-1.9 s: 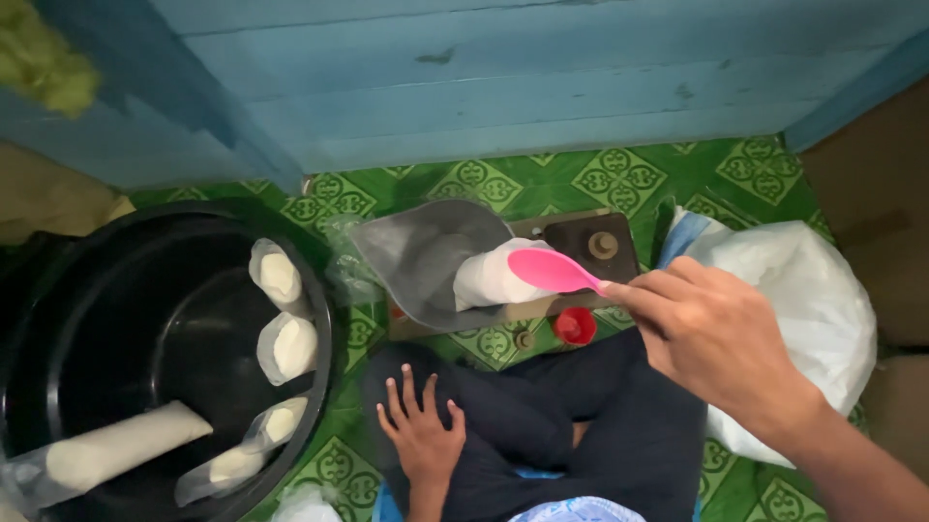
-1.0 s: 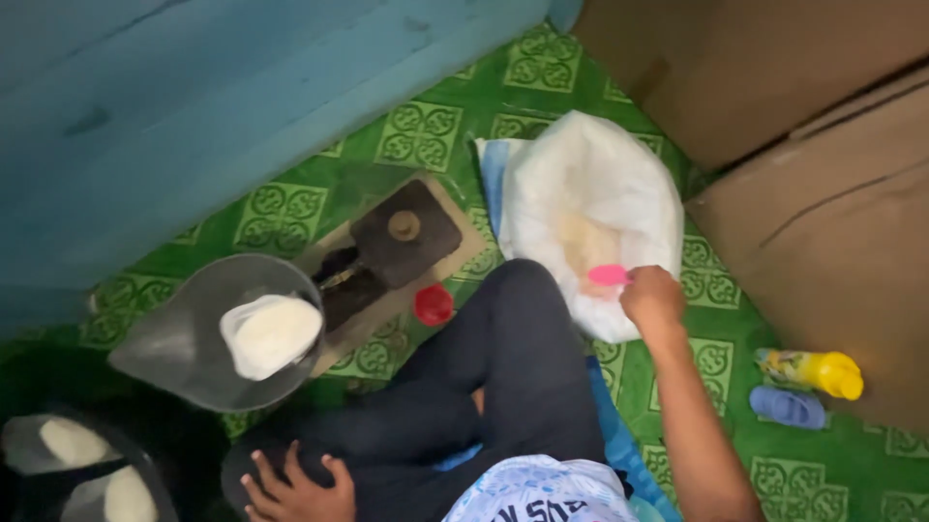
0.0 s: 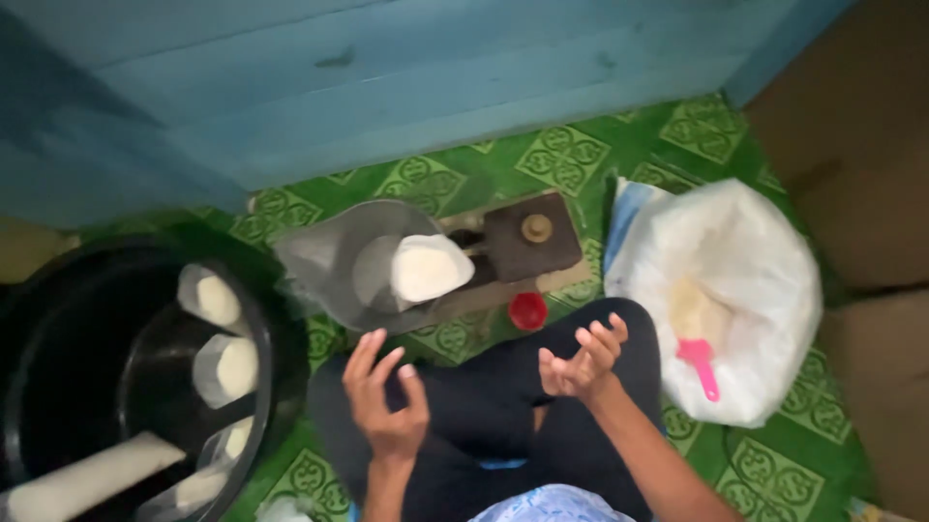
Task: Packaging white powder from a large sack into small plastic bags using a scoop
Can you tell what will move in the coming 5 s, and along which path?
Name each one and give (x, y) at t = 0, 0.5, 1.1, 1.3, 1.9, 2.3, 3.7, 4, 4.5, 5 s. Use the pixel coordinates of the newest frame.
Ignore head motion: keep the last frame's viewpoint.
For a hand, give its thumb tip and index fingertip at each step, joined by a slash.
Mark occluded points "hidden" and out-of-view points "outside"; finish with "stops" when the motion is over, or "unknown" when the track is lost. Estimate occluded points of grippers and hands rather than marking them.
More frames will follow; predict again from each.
small plastic bag of white powder: (430, 268) (429, 265) (423, 266) (424, 265) (399, 271) (350, 294) (436, 376) (446, 362) (486, 351) (508, 338)
left hand: (401, 366)/(398, 350) (421, 297)/(414, 290) (413, 294)/(406, 299) (408, 295)/(403, 300) (351, 305)/(358, 314) (240, 338)/(255, 347) (475, 449)/(386, 343) (471, 429)/(408, 347) (486, 431)/(431, 345) (496, 431)/(462, 344)
right hand: (549, 352)/(554, 358) (457, 224)/(425, 241) (435, 225)/(431, 225) (440, 219)/(432, 222) (423, 223)/(407, 224) (352, 222)/(329, 256) (472, 344)/(436, 391) (502, 319)/(472, 359) (557, 379)/(547, 285) (492, 418)/(484, 382)

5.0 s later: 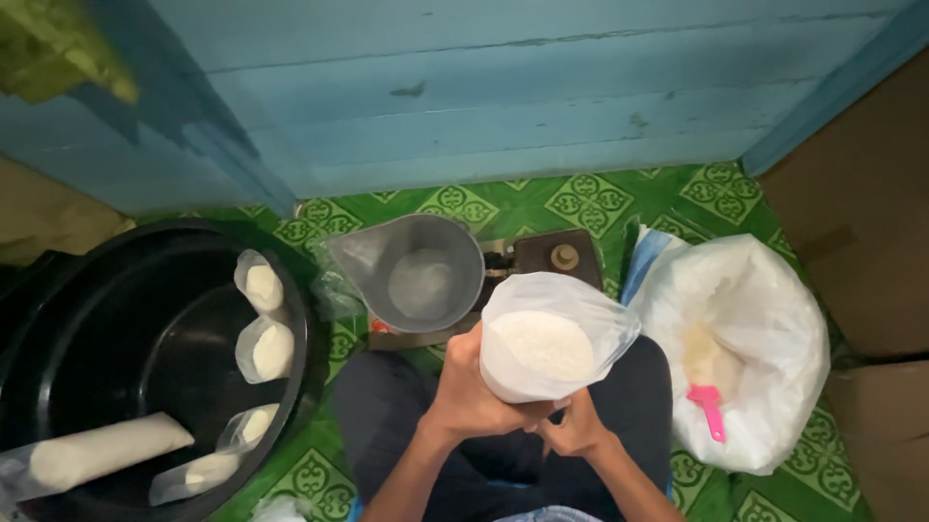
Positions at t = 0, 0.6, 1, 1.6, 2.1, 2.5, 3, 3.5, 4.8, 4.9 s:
small plastic bag of white powder: (546, 341) (589, 319) (566, 312) (566, 324) (566, 342) (562, 358) (557, 374) (578, 387) (528, 402) (528, 404)
left hand: (550, 396)/(523, 320) (553, 411)/(526, 328) (550, 420)/(511, 326) (577, 430)/(508, 308) (574, 404)/(520, 329) (578, 424)/(525, 350) (562, 422)/(515, 351) (575, 444)/(527, 345) (559, 455)/(513, 361) (551, 451)/(512, 367)
right hand: (527, 411)/(520, 379) (565, 406)/(555, 350) (571, 429)/(551, 349) (583, 402)/(541, 345) (606, 406)/(553, 357) (606, 404)/(548, 350) (636, 396)/(560, 339) (624, 401)/(538, 339) (593, 411)/(523, 340) (572, 409)/(513, 351)

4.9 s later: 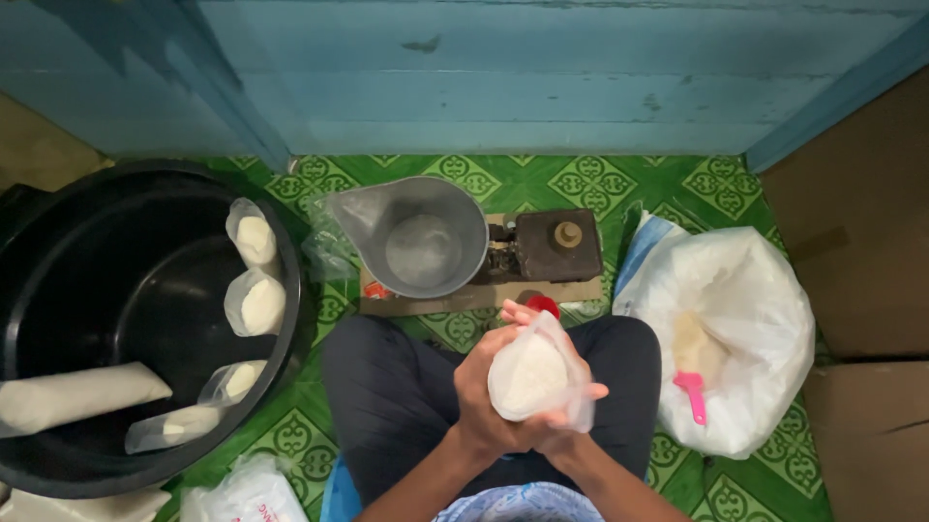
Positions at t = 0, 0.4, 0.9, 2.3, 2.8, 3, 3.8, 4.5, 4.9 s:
small plastic bag of white powder: (536, 373) (523, 359) (486, 321) (453, 225) (466, 234) (468, 236) (470, 232) (478, 235) (478, 235)
left hand: (560, 420)/(521, 335) (518, 374)/(506, 329) (487, 339)/(479, 277) (423, 214)/(425, 227) (451, 237)/(448, 245) (456, 241)/(450, 239) (491, 249)/(471, 237) (551, 336)/(545, 333) (577, 423)/(576, 410)
right hand: (582, 380)/(519, 321) (615, 355)/(505, 310) (515, 291)/(521, 292) (465, 183)/(460, 181) (489, 202)/(481, 201) (494, 209)/(483, 202) (506, 230)/(501, 227) (614, 251)/(629, 225) (713, 368)/(726, 388)

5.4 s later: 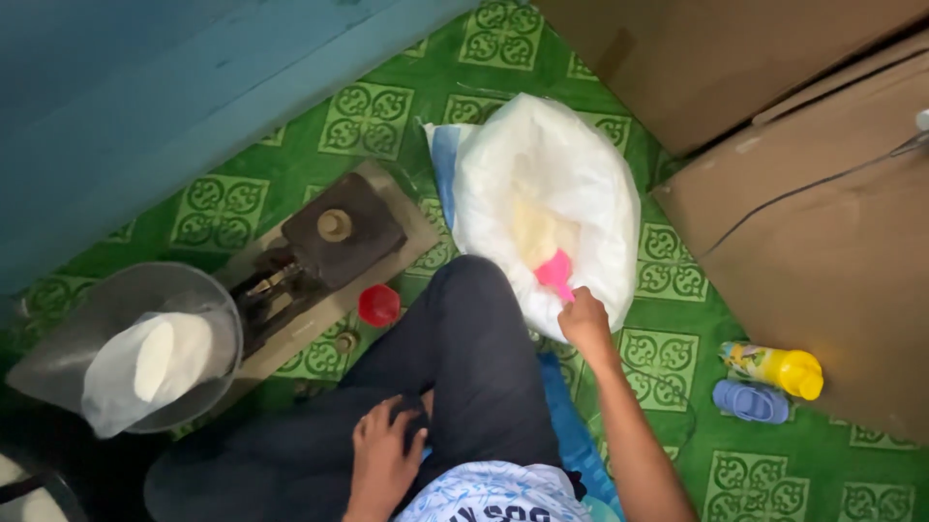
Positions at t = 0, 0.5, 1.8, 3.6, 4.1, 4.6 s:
pink plastic spoon: (559, 278) (562, 269) (357, 343) (67, 401) stops
left hand: (422, 433)/(417, 415) (377, 456)/(370, 444) outside unknown
right hand: (573, 305)/(576, 297) (578, 299)/(578, 294) (426, 354)/(417, 317) (77, 401)/(133, 347) (86, 400)/(135, 354) (82, 400)/(133, 358)

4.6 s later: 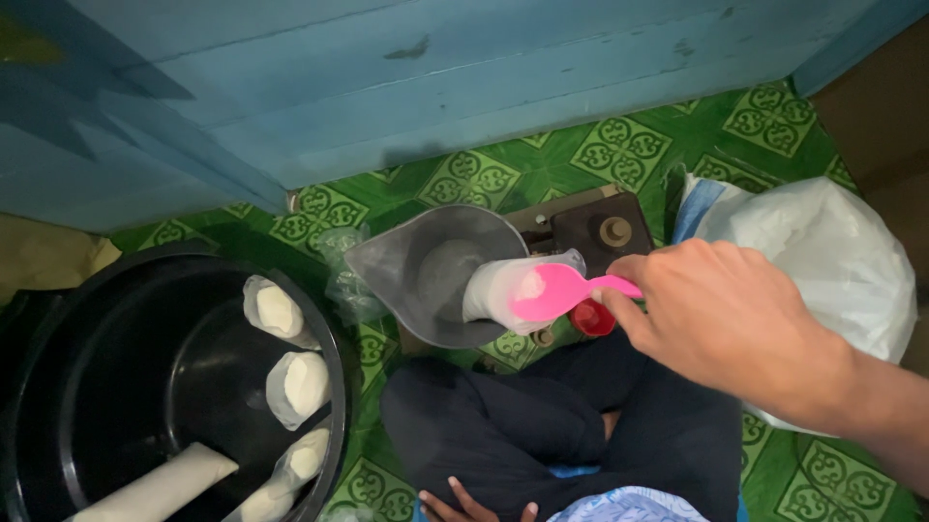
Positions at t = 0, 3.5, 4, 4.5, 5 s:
pink plastic spoon: (572, 290) (852, 331) (928, 308) (814, 318) (643, 308)
right hand: (609, 295)/(620, 278) (865, 377)/(870, 360) outside (909, 347)/(895, 313) (712, 330)/(685, 298)

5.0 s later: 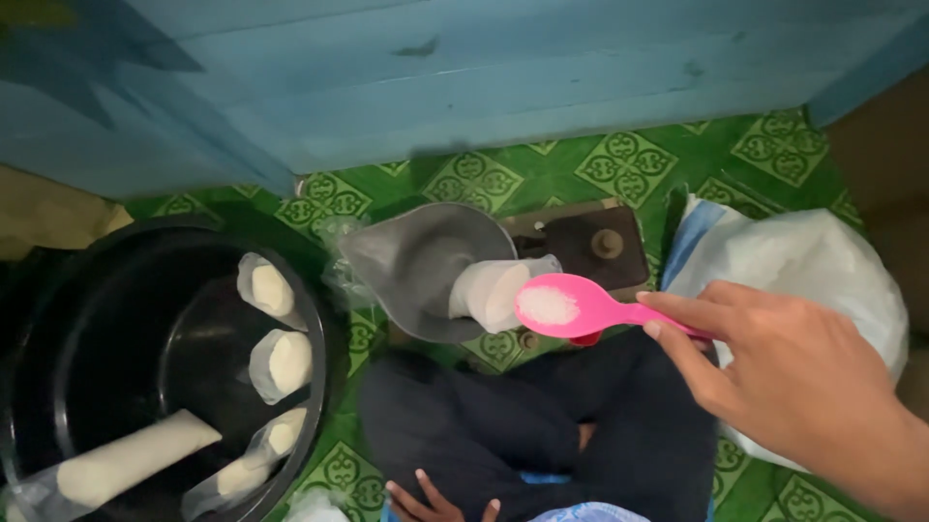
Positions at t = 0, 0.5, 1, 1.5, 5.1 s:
pink plastic spoon: (602, 310) (548, 296) (542, 297) (546, 296) (816, 358)
right hand: (663, 336)/(644, 305) (581, 314)/(581, 284) (574, 316)/(571, 284) (575, 313)/(578, 285) (829, 412)/(830, 388)

